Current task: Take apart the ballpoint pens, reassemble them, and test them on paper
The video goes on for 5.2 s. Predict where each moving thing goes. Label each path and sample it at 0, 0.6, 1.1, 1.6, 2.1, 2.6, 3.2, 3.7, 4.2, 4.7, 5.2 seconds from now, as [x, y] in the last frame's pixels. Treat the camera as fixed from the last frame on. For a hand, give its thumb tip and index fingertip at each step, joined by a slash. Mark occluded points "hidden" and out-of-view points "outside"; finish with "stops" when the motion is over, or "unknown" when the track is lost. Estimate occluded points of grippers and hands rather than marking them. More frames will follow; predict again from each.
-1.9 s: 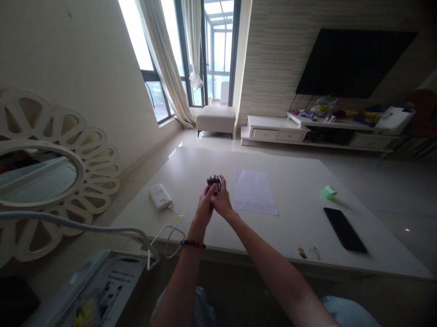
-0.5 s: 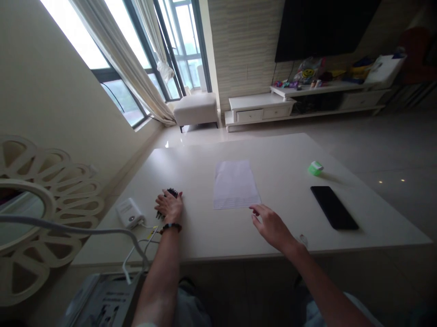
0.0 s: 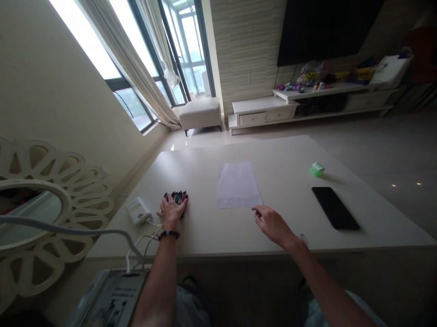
pink ballpoint pen: hidden hidden hidden hidden hidden hidden [245, 210] [245, 224] [242, 227] [241, 222] [240, 219]
left hand: [187, 198]/[168, 193] [182, 198]/[171, 197] [184, 199]/[171, 195] [185, 202]/[176, 196] [182, 206]/[180, 205] unknown
right hand: [257, 216]/[250, 210] [261, 219]/[253, 214] [258, 221]/[252, 217] [260, 222]/[254, 218] [251, 220]/[251, 205] [251, 205]/[249, 203] [249, 214]/[247, 218] [250, 222]/[247, 235] [243, 230]/[246, 241] [245, 222]/[243, 231] [244, 218]/[243, 222]

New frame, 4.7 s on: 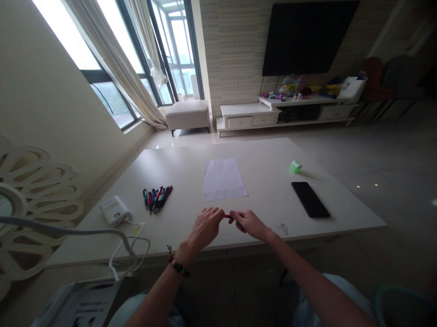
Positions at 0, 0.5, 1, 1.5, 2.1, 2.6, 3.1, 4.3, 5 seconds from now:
black pen grip with silver tip: hidden [230, 213] [233, 211] [234, 211] [234, 212] [236, 211] [237, 201] [246, 212] [242, 210]
right hand: [230, 214]/[228, 224] [229, 210]/[228, 215] [228, 212]/[228, 211] [229, 211]/[228, 208] [229, 212]/[227, 211] [230, 214]/[229, 210] [236, 202]/[235, 203] [239, 204]/[239, 204] [249, 204]/[252, 210]

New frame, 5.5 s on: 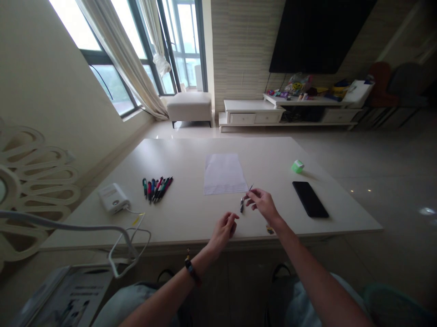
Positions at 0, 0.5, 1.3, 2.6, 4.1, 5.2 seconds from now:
pink ballpoint pen: [228, 214] [227, 213] [230, 207] [234, 206] [237, 212] [227, 212]
thin ink refill: [248, 193] [245, 208] [245, 208] [246, 207] [241, 207] [231, 208]
left hand: [236, 214]/[238, 219] [230, 201]/[231, 205] [211, 224]/[207, 230] [237, 211]/[230, 213] [233, 220]/[233, 220] [228, 214]/[231, 214]
right hand: [246, 195]/[245, 199] [251, 198]/[251, 202] [267, 227]/[265, 229] [247, 215]/[251, 215] [242, 205]/[240, 205] [248, 204]/[249, 206]

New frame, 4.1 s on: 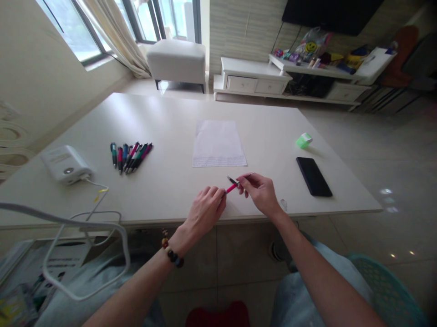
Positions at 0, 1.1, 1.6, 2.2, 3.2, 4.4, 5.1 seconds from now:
pink ballpoint pen: [230, 189] [219, 188] [222, 189] [224, 190] [223, 190] [224, 195] [225, 194]
black pen grip with silver tip: [234, 182] [234, 182] [234, 182] [234, 182] [234, 182] [237, 190] [231, 193]
thin ink refill: [238, 183] [224, 183] [226, 184] [231, 186] [230, 185] hidden hidden
left hand: [226, 198]/[225, 198] [220, 191]/[224, 191] [222, 192]/[226, 195] [225, 194]/[228, 197] [224, 194]/[228, 196] [227, 200]/[226, 199] [225, 199]/[224, 198]
right hand: [239, 180]/[236, 181] [244, 180]/[244, 182] [241, 176]/[242, 174] [239, 179]/[240, 177] [232, 186]/[236, 183] [227, 195]/[232, 198] [235, 186]/[240, 202]

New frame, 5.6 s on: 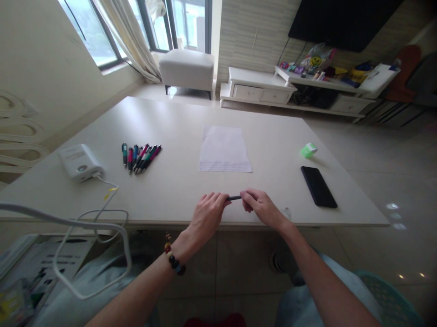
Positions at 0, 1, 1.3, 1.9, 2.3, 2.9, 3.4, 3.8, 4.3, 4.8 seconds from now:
pink ballpoint pen: [229, 198] [231, 199] [230, 197] [218, 186] [254, 181] [295, 186] [272, 179] [267, 179] [263, 180] [271, 175]
black pen grip with silver tip: [236, 197] [237, 200] [235, 197] [200, 175] [235, 187] [273, 199] [252, 179] [249, 183] [253, 186] [258, 188]
white sheet of paper: [225, 149] [225, 149] [225, 149] [225, 149] [225, 149] [227, 149] [230, 164] [223, 155] stops
left hand: [230, 203]/[228, 202] [231, 204]/[230, 202] [231, 203]/[230, 201] [215, 179]/[217, 184] [236, 198]/[239, 198] [222, 185]/[218, 172] [227, 210]/[228, 192] [232, 222]/[230, 199] stops
right hand: [241, 193]/[245, 209] [242, 194]/[247, 210] [243, 194]/[246, 208] [231, 211]/[231, 188] [260, 176]/[255, 178] [295, 170]/[295, 184] [267, 170]/[260, 178] [250, 176]/[248, 180] [249, 180]/[246, 186] [256, 175]/[257, 168]

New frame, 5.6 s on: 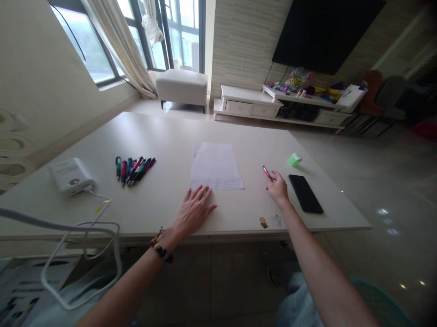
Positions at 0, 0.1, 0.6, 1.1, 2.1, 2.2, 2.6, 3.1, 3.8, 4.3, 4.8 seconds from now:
green ballpoint pen: hidden hidden hidden hidden [219, 208] [219, 212] [216, 219] [217, 217] [217, 209] stops
left hand: [215, 206]/[213, 190] [213, 207]/[212, 191] [153, 180]/[150, 178] [140, 179]/[133, 182] [216, 211]/[219, 206] [214, 213]/[217, 211] [215, 221]/[212, 227] [212, 221]/[211, 224] [213, 213]/[212, 216] stops
right hand: [268, 177]/[271, 171] [267, 176]/[270, 171] [267, 176]/[270, 177] [269, 173]/[272, 169] [225, 204]/[223, 215] [223, 205]/[221, 222] [217, 219]/[221, 231] [220, 214]/[222, 229] [219, 213]/[218, 213] [218, 212]/[219, 213] [219, 210]/[218, 209]

